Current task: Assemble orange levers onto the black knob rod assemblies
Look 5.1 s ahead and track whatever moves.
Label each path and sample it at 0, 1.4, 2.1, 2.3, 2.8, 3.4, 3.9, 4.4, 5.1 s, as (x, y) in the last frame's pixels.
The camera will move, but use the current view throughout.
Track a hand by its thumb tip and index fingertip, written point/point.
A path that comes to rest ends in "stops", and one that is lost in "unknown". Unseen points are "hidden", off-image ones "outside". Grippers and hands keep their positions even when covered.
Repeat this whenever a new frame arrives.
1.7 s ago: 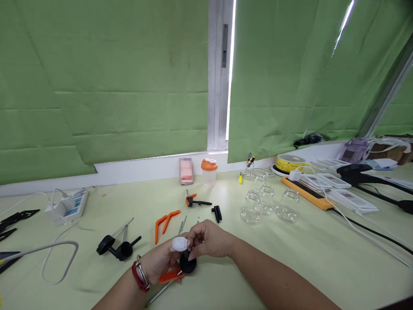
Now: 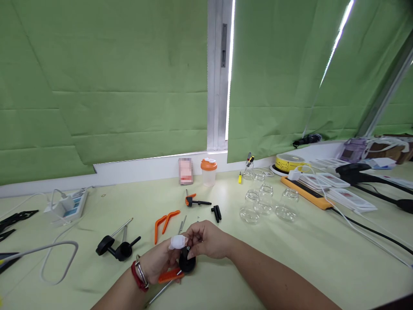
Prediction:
left hand: (188, 236)/(184, 252) (187, 235)/(190, 250) (189, 234)/(193, 247) (188, 234)/(190, 248) (189, 235)/(190, 249) (188, 233)/(187, 250) (187, 234)/(182, 254) stops

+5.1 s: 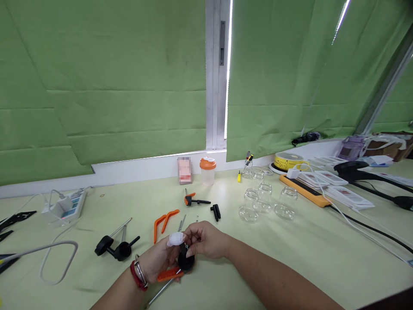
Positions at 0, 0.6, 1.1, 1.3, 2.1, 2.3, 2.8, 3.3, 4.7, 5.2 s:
left hand: (186, 234)/(183, 251) (187, 233)/(184, 251) (186, 235)/(186, 249) (187, 235)/(185, 249) (187, 236)/(185, 252) (188, 236)/(182, 253) (187, 237)/(180, 255) (186, 232)/(188, 254) (188, 238)/(198, 236) (188, 235)/(196, 237)
right hand: (185, 261)/(185, 245) (184, 262)/(185, 245) (185, 262)/(189, 246) (184, 261)/(189, 246) (187, 264)/(189, 247) (187, 264)/(189, 248) (186, 264)/(189, 248) (186, 264)/(189, 248) (187, 265)/(189, 251) (187, 264)/(189, 253)

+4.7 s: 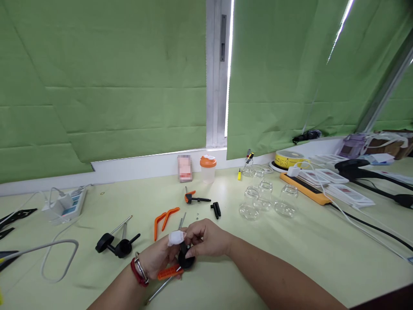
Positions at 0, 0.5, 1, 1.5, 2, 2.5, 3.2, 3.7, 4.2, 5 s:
left hand: (188, 235)/(199, 233) (188, 232)/(197, 234) (188, 233)/(199, 234) (188, 236)/(199, 236) (188, 234)/(197, 236) (186, 233)/(196, 241) (187, 233)/(198, 238) (189, 235)/(200, 235) (188, 235)/(196, 244) (187, 234)/(198, 241)

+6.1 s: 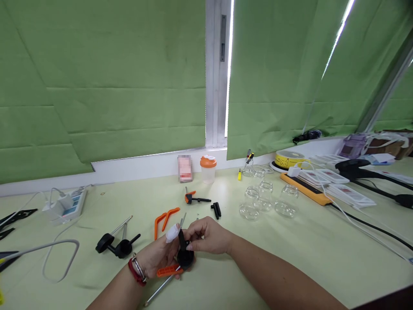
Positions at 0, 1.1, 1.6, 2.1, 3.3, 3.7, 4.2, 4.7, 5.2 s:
black knob rod assembly with orange lever: (185, 257) (198, 192) (204, 194) stops
black knob with metal rod: (124, 248) (124, 248) (124, 248) (124, 248) (152, 229) (169, 232) (176, 226) (146, 220) (143, 220)
orange lever: (157, 220) (157, 220) (157, 220) (157, 220) (157, 220) (157, 220) (157, 220) (157, 220) (150, 233)
left hand: (182, 224)/(196, 243) (176, 223)/(174, 232) (163, 218)/(162, 230) (158, 216)/(160, 224) (182, 230)/(182, 232) (199, 251)/(196, 253) (174, 215)/(175, 216) (148, 208)/(149, 213) (142, 208)/(144, 212)
right hand: (187, 251)/(185, 243) (212, 197)/(207, 197) (216, 197)/(213, 196) (215, 198)/(212, 197) (191, 206)/(190, 204) (191, 210)/(194, 214) (198, 211)/(201, 213) (169, 239)/(168, 230) (159, 253)/(158, 253)

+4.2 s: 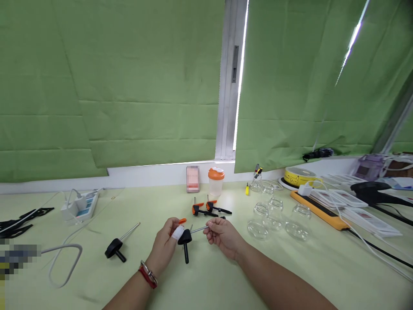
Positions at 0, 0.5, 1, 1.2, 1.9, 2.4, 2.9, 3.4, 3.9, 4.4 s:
black knob with metal rod: (185, 237) (155, 228) (153, 228) (153, 228) (187, 232) (185, 227) (188, 232) (193, 237) (198, 238) (197, 236)
orange lever: (164, 229) (164, 229) (156, 242) (159, 253) (217, 219) (219, 209) (214, 218) (211, 229) stops
left hand: (182, 225)/(183, 226) (158, 215)/(158, 220) (152, 215)/(154, 220) (154, 215)/(156, 220) (189, 219)/(191, 226) (195, 225)/(192, 227) (197, 229)/(195, 232) (205, 241)/(203, 230) (211, 250)/(204, 224) (210, 245)/(202, 237)
right hand: (207, 223)/(209, 225) (176, 250)/(175, 241) (164, 265)/(163, 264) (168, 274)/(168, 275) (224, 232)/(222, 229) (227, 222)/(224, 222) (223, 231)/(222, 231) (221, 238)/(217, 239) (218, 242)/(215, 245) (218, 237)/(215, 241)

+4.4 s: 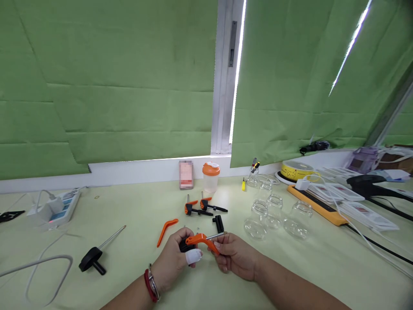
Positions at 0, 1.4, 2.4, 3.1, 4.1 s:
black knob with metal rod: (187, 245) (192, 250) (169, 228) (169, 230) (182, 242)
orange lever: (202, 238) (201, 240) (176, 218) (175, 219) (190, 235)
left hand: (203, 253)/(194, 244) (207, 267)/(204, 244) (167, 216)/(171, 223) (165, 216)/(172, 223) (184, 226)/(190, 230)
right hand: (213, 243)/(209, 246) (213, 245)/(210, 249) (201, 258)/(191, 256) (175, 271)/(176, 270) (180, 269)/(167, 270)

